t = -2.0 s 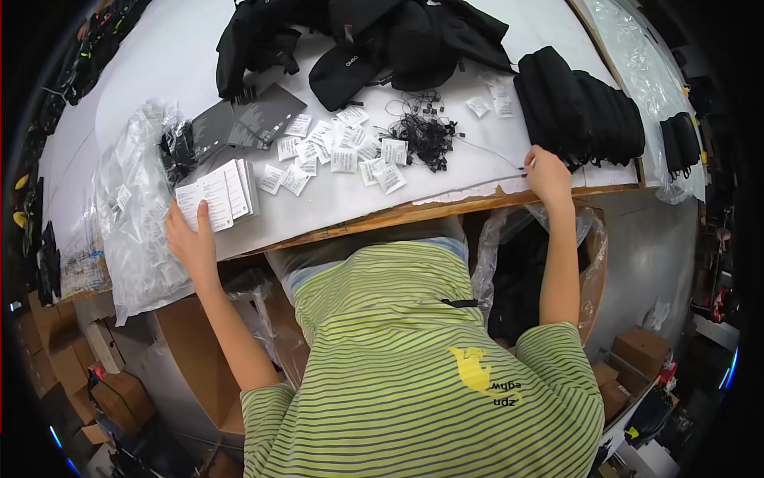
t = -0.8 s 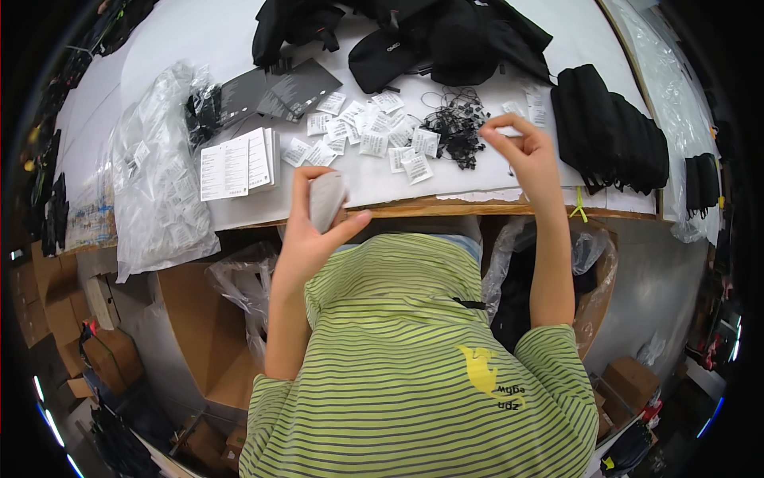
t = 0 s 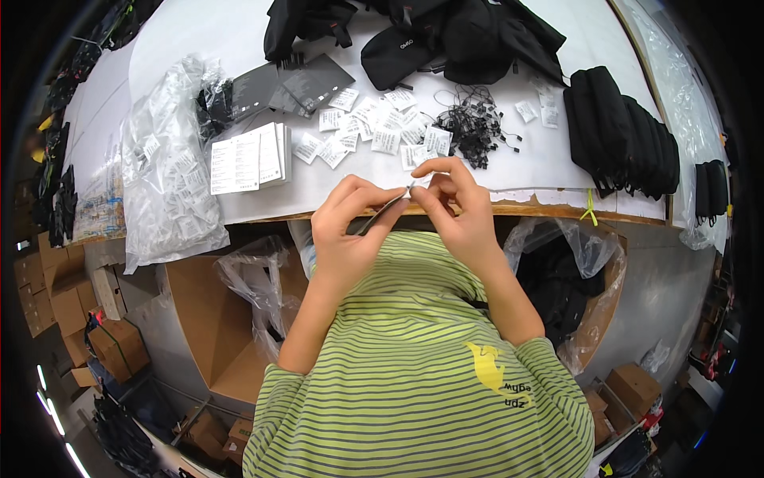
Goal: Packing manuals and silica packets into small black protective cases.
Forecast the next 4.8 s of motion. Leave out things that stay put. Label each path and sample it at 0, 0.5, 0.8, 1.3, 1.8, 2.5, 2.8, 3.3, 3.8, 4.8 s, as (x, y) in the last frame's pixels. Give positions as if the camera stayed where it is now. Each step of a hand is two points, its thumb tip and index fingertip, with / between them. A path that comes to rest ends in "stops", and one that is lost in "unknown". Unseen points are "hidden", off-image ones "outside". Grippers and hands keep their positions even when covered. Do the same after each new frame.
grey and white manual booklet: (382, 214) (429, 242) (413, 214) (437, 211) (441, 147) (420, 180) (410, 194) (425, 179) (426, 181) hidden
black tag string: (411, 188) (430, 208) (437, 196) (453, 194) (423, 165) (407, 194) (397, 183) (416, 197) (417, 197) hidden
black zippered case: hidden hidden hidden outside (409, 99) (401, 129) (399, 126) (399, 128) (398, 130) (405, 149)
left hand: (396, 205)/(390, 191) (422, 211)/(418, 208) (417, 146)/(414, 146) (415, 44)/(407, 40) (412, 167)/(416, 150) (396, 192)/(398, 185) (350, 175)/(349, 171) (405, 199)/(402, 196) (406, 198)/(403, 198) (440, 254)/(440, 248)
right hand: (415, 188)/(422, 187) (436, 203)/(436, 207) (443, 201)/(443, 202) (454, 206)/(452, 208) (431, 173)/(433, 168) (412, 201)/(411, 190) (430, 194)/(436, 188) (434, 193)/(429, 193) (428, 195)/(423, 194) (438, 175)/(426, 174)

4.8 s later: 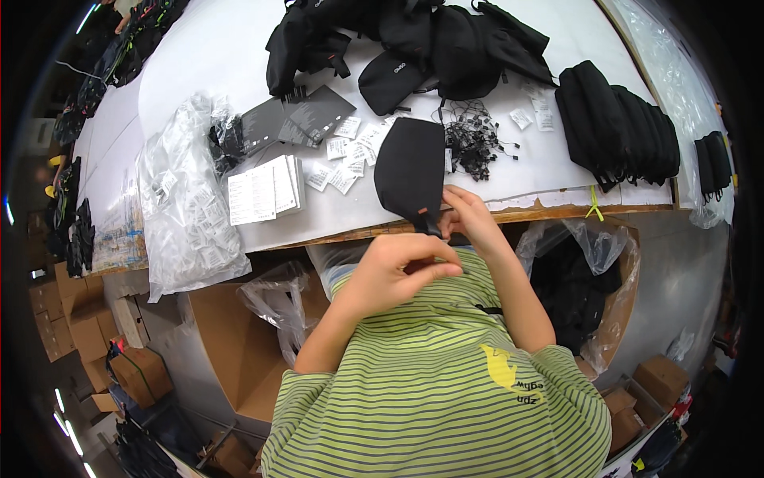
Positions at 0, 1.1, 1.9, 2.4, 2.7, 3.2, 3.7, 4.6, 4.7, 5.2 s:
grey and white manual booklet: hidden hidden (441, 264) (493, 252) (534, 223) (509, 183) (486, 183) hidden hidden hidden
black tag string: hidden (475, 277) (468, 246) (465, 233) (492, 234) hidden hidden hidden hidden hidden
black zippered case: (411, 168) (396, 210) (398, 234) (387, 251) (398, 280) (410, 272) (414, 269) (419, 254) (421, 254) (420, 243)
left hand: (449, 265)/(449, 259) (379, 227)/(390, 212) (385, 262)/(375, 250) (362, 269)/(354, 257) (379, 306)/(370, 296) (398, 295)/(387, 284) (402, 296)/(391, 285) (404, 264)/(403, 252) (406, 254)/(403, 245) (396, 190)/(386, 175)
right hand: (444, 190)/(433, 190) (431, 224)/(438, 214) (444, 263)/(434, 206) (481, 256)/(491, 235) (534, 224)/(533, 222) (505, 173)/(488, 175) (496, 169)/(484, 180) (434, 275)/(438, 255) (436, 274)/(440, 254) (452, 271)/(447, 258)

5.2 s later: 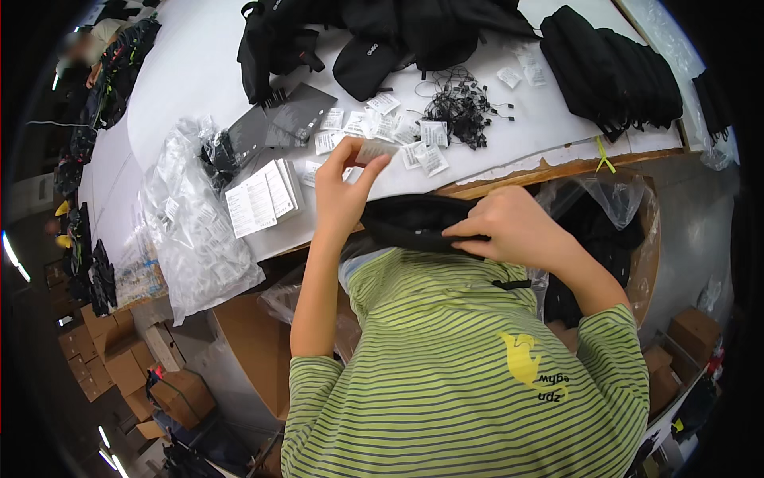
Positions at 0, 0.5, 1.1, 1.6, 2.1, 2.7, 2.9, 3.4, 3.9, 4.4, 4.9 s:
black zippered case: (424, 225) (356, 197) (399, 220) (362, 200) (369, 188) (403, 207) (406, 213) (486, 163) (617, 48) (611, 44) (607, 43)
grey and white manual booklet: hidden hidden hidden hidden hidden hidden hidden (258, 197) (253, 199) (249, 203) (248, 212)
left hand: (391, 174)/(378, 161) (347, 211)/(339, 183) (397, 211)/(397, 188) (345, 178)/(361, 170) (333, 190)/(348, 175) (370, 226)/(340, 187) (360, 225)/(349, 195) (297, 198)/(303, 180) (249, 201)/(219, 201) (246, 205)/(218, 206) (229, 209)/(229, 205)
right hand: (462, 248)/(454, 235) (413, 222)/(397, 205) (416, 139)/(401, 125) (411, 228)/(412, 218) (409, 230)/(377, 209) (447, 185)/(434, 151) (468, 192)/(449, 165) (547, 162)/(537, 130) (623, 71)/(630, 59) (620, 81)/(622, 67) (519, 125)/(525, 118)

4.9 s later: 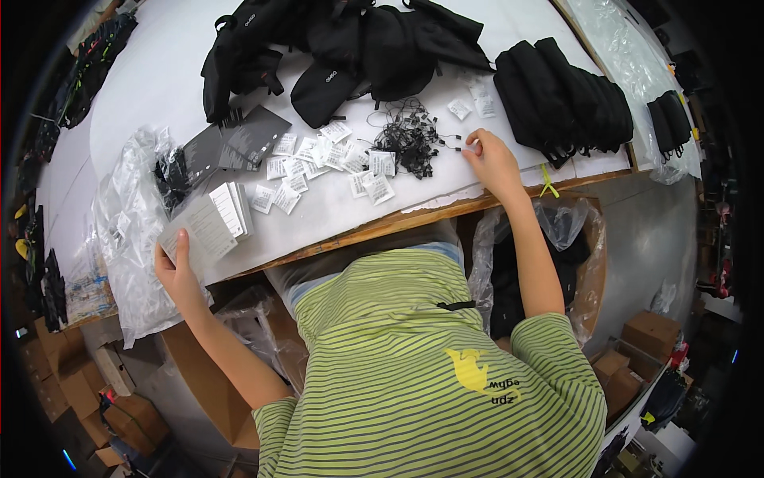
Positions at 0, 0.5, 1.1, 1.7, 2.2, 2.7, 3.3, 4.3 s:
grey and white manual booklet: (198, 235) (208, 240) (252, 260) (336, 245) (330, 250) (346, 262) (370, 214) (368, 195)
black tag string: (463, 148) (461, 149) (444, 142) (412, 184) (352, 224) (358, 232) (379, 223) (345, 218)
left hand: (180, 231)/(179, 226) (231, 236)/(205, 224) (286, 258)/(249, 241) (358, 250)/(330, 224) (346, 239)/(336, 233) (336, 242)/(345, 238) (318, 145)/(314, 145) (335, 220)/(337, 208)
right hand: (465, 153)/(471, 147) (479, 159)/(486, 154) (453, 150)/(459, 146) (417, 185)/(414, 188) (358, 234)/(366, 230) (364, 237)/(366, 232) (382, 227)/(382, 229) (350, 220)/(347, 211)

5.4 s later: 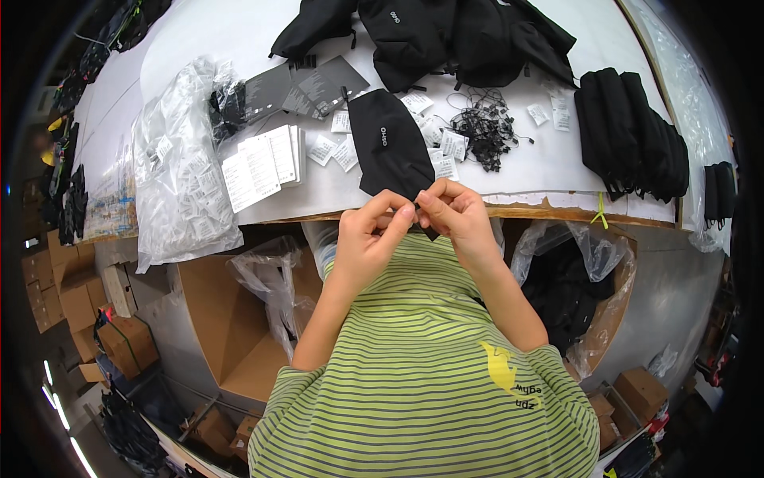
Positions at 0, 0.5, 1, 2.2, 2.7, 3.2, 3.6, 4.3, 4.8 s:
grey and white manual booklet: (430, 228) (427, 221) (428, 240) (458, 246) hidden hidden hidden hidden hidden
black zippered case: (389, 143) (390, 143) (387, 153) (398, 172) (402, 207) (394, 218) (384, 226) (409, 205) (394, 212)
left hand: (407, 209)/(406, 215) (413, 208)/(409, 210) (410, 235)/(402, 230) (402, 200)/(358, 171) (390, 239)/(404, 227) (393, 257)/(418, 236) (385, 262)/(412, 238) (346, 241)/(379, 214) (396, 247)/(410, 226)
right hand: (421, 196)/(421, 203) (424, 194)/(428, 202) (415, 195)/(423, 206) (428, 174)/(427, 161) (434, 179)/(431, 169) (424, 199)/(419, 189) (428, 213)/(414, 197) (469, 194)/(452, 175) (456, 207)/(438, 194)

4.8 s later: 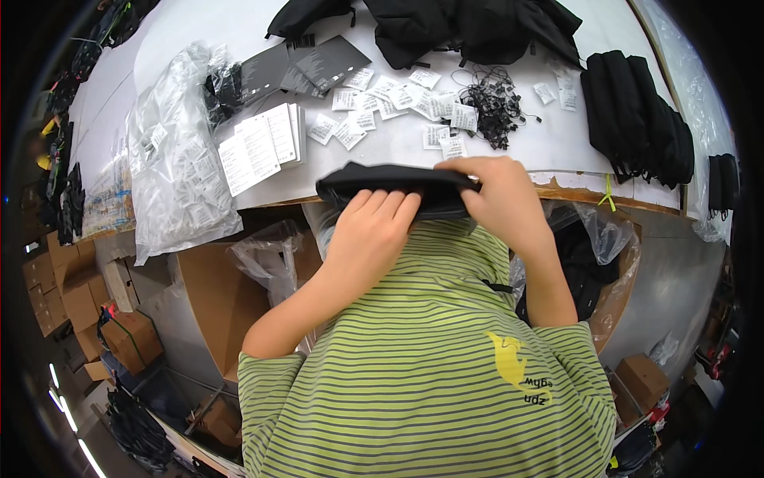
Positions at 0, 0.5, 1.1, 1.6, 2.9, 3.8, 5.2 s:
grey and white manual booklet: hidden (473, 215) (563, 133) (500, 105) hidden hidden hidden
black zippered case: (400, 191) (406, 208) (400, 222) (403, 211) (428, 175) (382, 160) (359, 150)
left hand: (402, 228)/(416, 206) (395, 232)/(397, 215) (376, 249)/(366, 238) (386, 245)/(379, 226) (409, 165)/(406, 133) (381, 169)/(376, 143) (343, 142)/(360, 131)
right hand: (464, 186)/(446, 172) (454, 235)/(455, 207) (575, 144)/(552, 138) (502, 115)/(498, 133) (462, 207)/(464, 194) (463, 167)/(464, 147) (431, 214)/(438, 206)

